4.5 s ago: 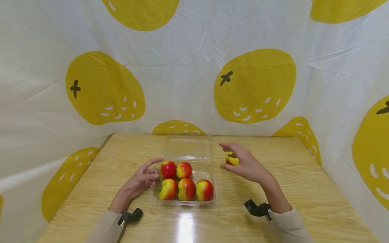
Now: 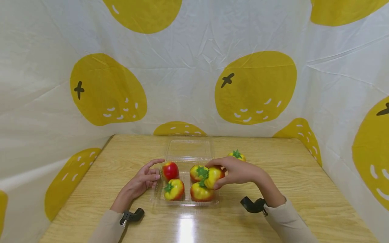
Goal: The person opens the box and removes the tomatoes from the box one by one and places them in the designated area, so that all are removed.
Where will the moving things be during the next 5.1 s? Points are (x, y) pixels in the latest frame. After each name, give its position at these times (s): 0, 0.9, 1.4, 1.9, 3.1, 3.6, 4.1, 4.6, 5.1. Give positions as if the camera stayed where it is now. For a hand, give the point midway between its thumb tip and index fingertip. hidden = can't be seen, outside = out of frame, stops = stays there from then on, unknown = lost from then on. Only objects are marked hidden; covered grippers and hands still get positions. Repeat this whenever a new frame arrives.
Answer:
red and yellow tomato: (212, 178) (227, 167) (233, 161) (239, 157) (252, 151) (253, 151) (256, 152) (256, 155) (256, 158)
right hand: (213, 178) (229, 165) (235, 160) (242, 155) (256, 149) (257, 150) (259, 150) (260, 152) (260, 155)

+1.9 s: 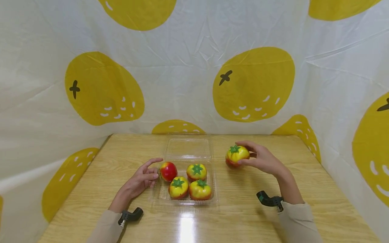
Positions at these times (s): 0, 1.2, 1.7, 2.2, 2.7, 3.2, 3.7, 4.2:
red and yellow tomato: (238, 155) (251, 149) (253, 149) (255, 150) (255, 152) (255, 156) stops
right hand: (241, 153) (255, 147) (256, 147) (258, 148) (259, 150) (259, 153) stops

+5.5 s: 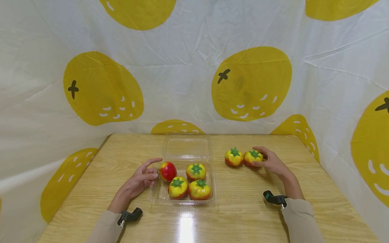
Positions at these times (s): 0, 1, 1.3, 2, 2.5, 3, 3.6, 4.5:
right hand: (257, 156) (257, 156) (257, 156) (259, 156) (260, 156) (261, 149) (251, 146) (230, 152)

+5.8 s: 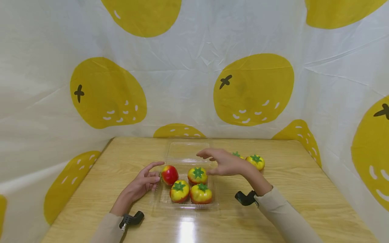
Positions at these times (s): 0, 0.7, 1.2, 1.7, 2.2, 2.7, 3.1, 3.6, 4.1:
red and yellow tomato: (198, 176) (198, 176) (196, 176) (194, 176) (192, 176) (192, 175) (194, 171) (197, 168) (201, 168)
right hand: (205, 165) (202, 172) (200, 174) (199, 177) (196, 178) (195, 176) (196, 172) (199, 169) (202, 168)

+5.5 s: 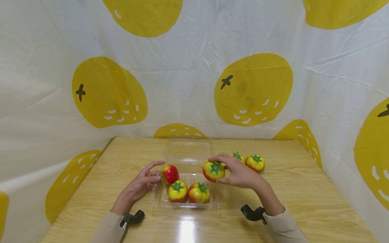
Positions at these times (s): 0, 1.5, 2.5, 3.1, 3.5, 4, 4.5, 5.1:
red and yellow tomato: (213, 171) (229, 165) (234, 162) (239, 160) (243, 157) (252, 153) (258, 152) (268, 152)
right hand: (216, 172) (232, 166) (237, 163) (240, 161) (243, 159) (252, 152) (259, 151) (270, 151)

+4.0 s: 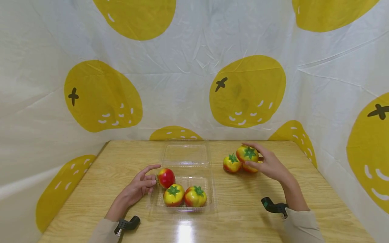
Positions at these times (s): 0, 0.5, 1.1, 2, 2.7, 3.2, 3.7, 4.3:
red and yellow tomato: (247, 155) (254, 153) (263, 153) (271, 155) (272, 160) (271, 162) stops
right hand: (248, 154) (255, 152) (265, 152) (274, 154) (275, 159) (274, 161) stops

